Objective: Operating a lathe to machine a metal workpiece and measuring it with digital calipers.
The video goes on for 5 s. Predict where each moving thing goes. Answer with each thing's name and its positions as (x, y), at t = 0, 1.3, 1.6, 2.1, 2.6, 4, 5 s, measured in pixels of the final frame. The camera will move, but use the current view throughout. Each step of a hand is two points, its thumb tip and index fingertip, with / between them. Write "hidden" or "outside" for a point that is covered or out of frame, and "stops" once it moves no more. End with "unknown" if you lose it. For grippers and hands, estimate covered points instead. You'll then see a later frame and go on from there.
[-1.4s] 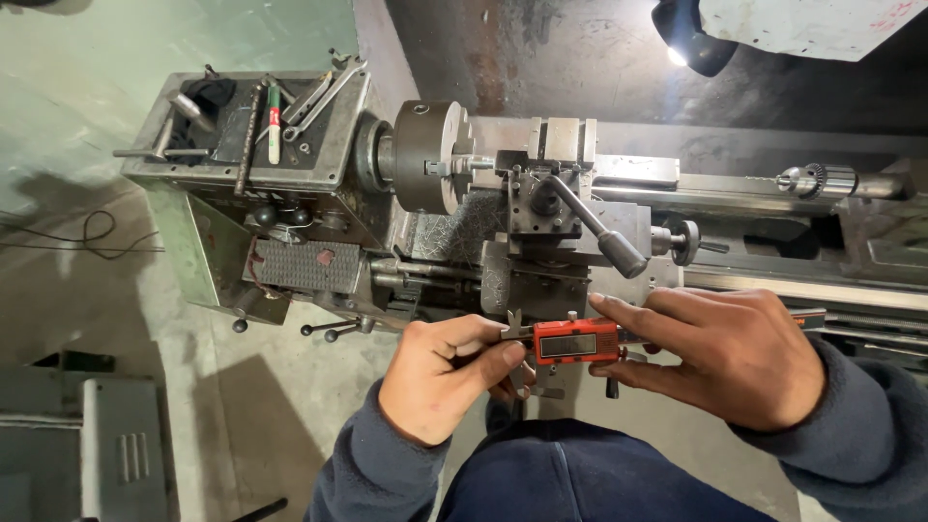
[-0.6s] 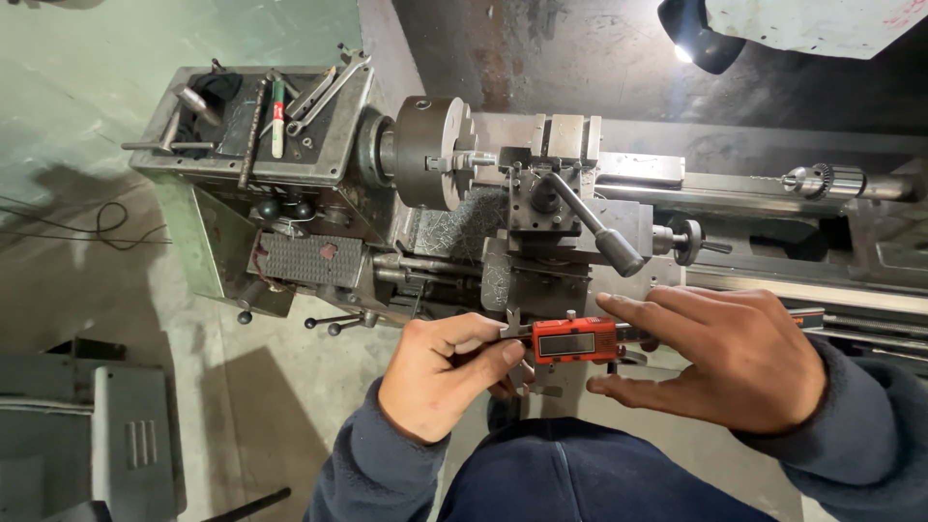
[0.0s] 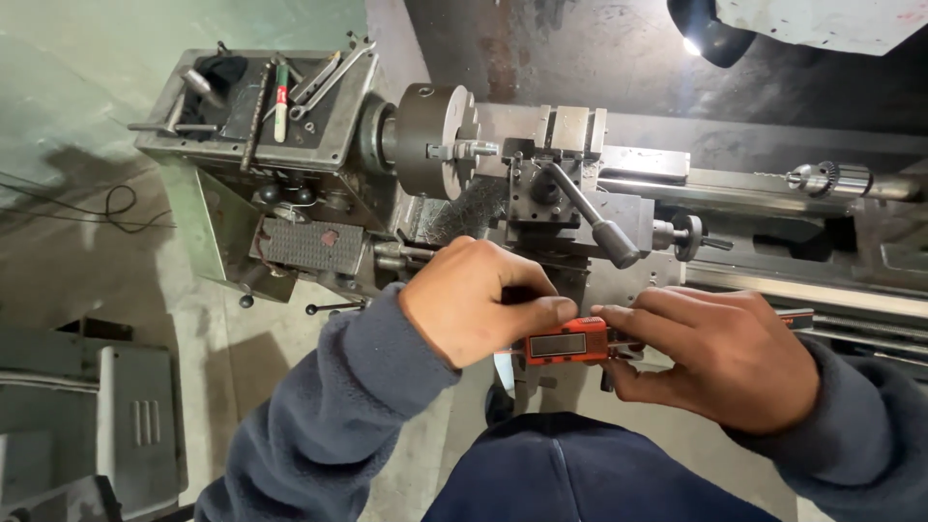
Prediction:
left hand: (567, 309)/(553, 305) (574, 322)/(565, 311) (575, 325)/(568, 314) stops
right hand: (611, 370)/(605, 312) (619, 389)/(608, 326) stops

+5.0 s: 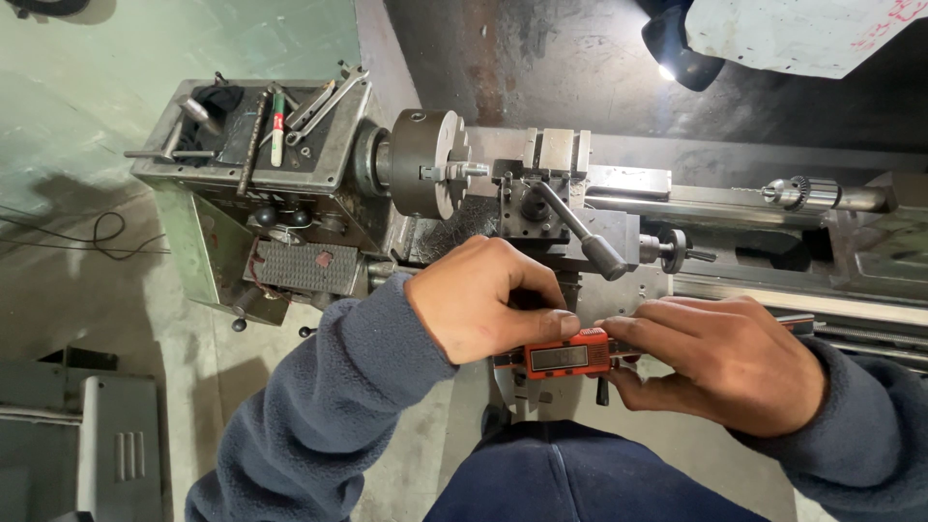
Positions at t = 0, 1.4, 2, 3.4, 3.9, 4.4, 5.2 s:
red digital caliper: (567, 355) (567, 356) (567, 358) (567, 357) (566, 356) (565, 363) (537, 155)
round metal lathe chuck: (428, 164) (428, 164) (428, 164) (428, 164) (428, 164) (428, 164) (440, 134)
left hand: (574, 330)/(555, 317) (574, 330)/(558, 317) (573, 330)/(554, 318) (575, 330)/(554, 316) (573, 329)/(554, 316) (560, 332)/(560, 324) (464, 150)/(448, 122)
right hand: (619, 387)/(606, 326) (620, 387)/(608, 330) (620, 385)/(607, 328) (622, 389)/(607, 327) (620, 387)/(604, 327) (625, 388)/(611, 332) (554, 165)/(553, 146)

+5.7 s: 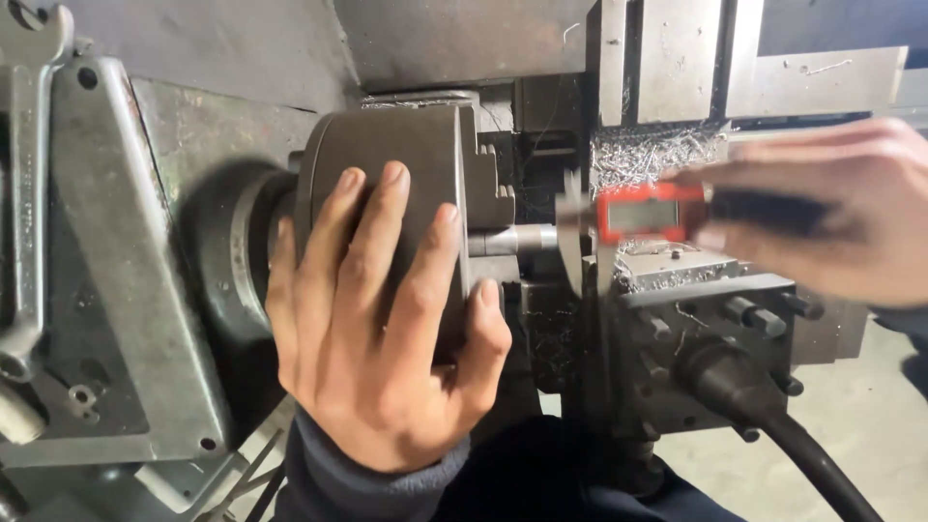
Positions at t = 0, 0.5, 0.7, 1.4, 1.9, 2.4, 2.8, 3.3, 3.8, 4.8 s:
red digital caliper: (650, 215) (653, 249) (652, 245) (659, 243) (655, 235) (657, 234) (702, 228) outside outside hidden
round metal lathe chuck: (399, 232) (402, 156) (406, 158) (407, 162) (413, 144) (410, 167) (419, 169) (372, 211) (351, 256) (346, 319)
large carriage handwheel: (731, 439) (731, 439) (731, 439) (731, 439) (731, 439) (731, 439) (731, 439) (731, 439) (731, 439) (683, 426)
thin lever with small black knob: (413, 417) (413, 417) (413, 417) (413, 417) (413, 417) (413, 417) (413, 417) (413, 417) (413, 417) (372, 423)
left hand: (471, 278)/(442, 204) (483, 253)/(455, 175) (488, 266)/(461, 186) (497, 277)/(465, 197) (488, 235)/(463, 159) (491, 269)/(463, 193) (481, 237)/(447, 162) (332, 243)/(288, 185) (313, 272)/(236, 197) (382, 401)/(353, 387)
right hand: (712, 230)/(683, 179) (701, 268)/(663, 212) (708, 263)/(663, 203) (716, 255)/(663, 199) (710, 245)/(663, 193) (705, 243)/(654, 190) (740, 284)/(712, 177) outside outside (699, 360)/(666, 360)

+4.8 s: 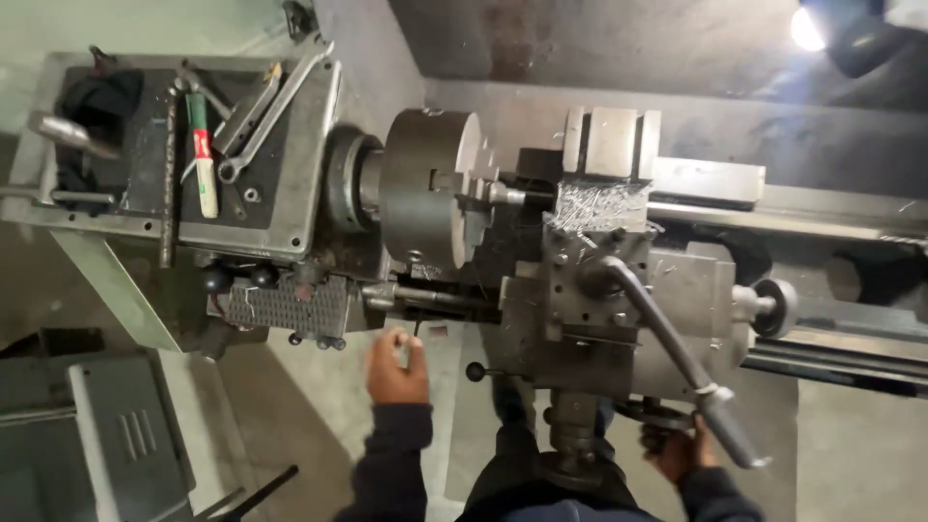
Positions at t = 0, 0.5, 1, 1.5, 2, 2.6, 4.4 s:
cross-slide handwheel: (571, 470) (571, 470) (549, 463) (552, 461) (559, 476) (544, 449) (545, 458)
thin lever with small black knob: (402, 348) (426, 348) stops
left hand: (413, 335)/(394, 321) (449, 376)/(433, 379) (536, 473)/(560, 475) (568, 502)/(566, 494) outside outside outside
right hand: (685, 421)/(656, 425) (612, 437)/(611, 428) (664, 442)/(677, 439) (682, 447)/(697, 440) (683, 445)/(692, 433) (680, 441)/(675, 416) (669, 437)/(675, 417)

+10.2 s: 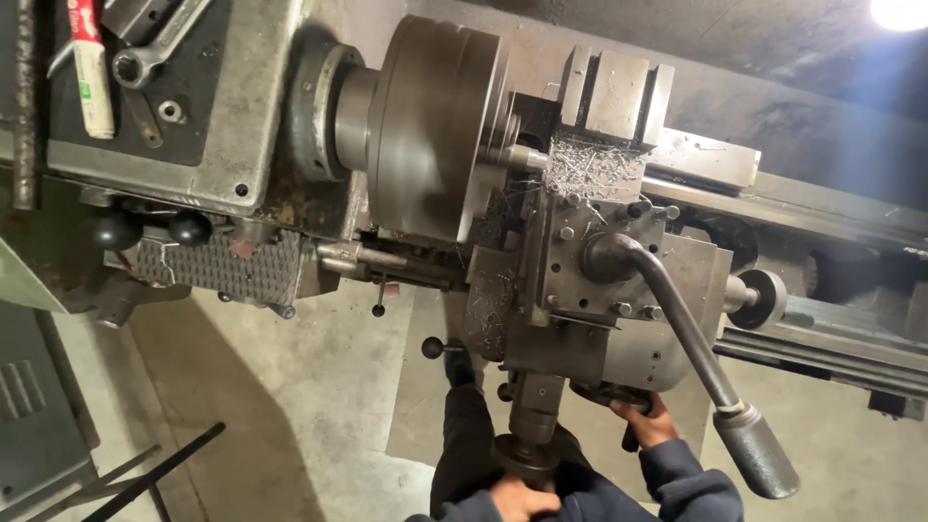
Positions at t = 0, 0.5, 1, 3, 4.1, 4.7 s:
left hand: (546, 515)/(555, 510) (520, 520)/(520, 507) (559, 489)/(554, 493) (577, 512)/(584, 506) (561, 495)/(561, 491) (531, 487)/(536, 459)

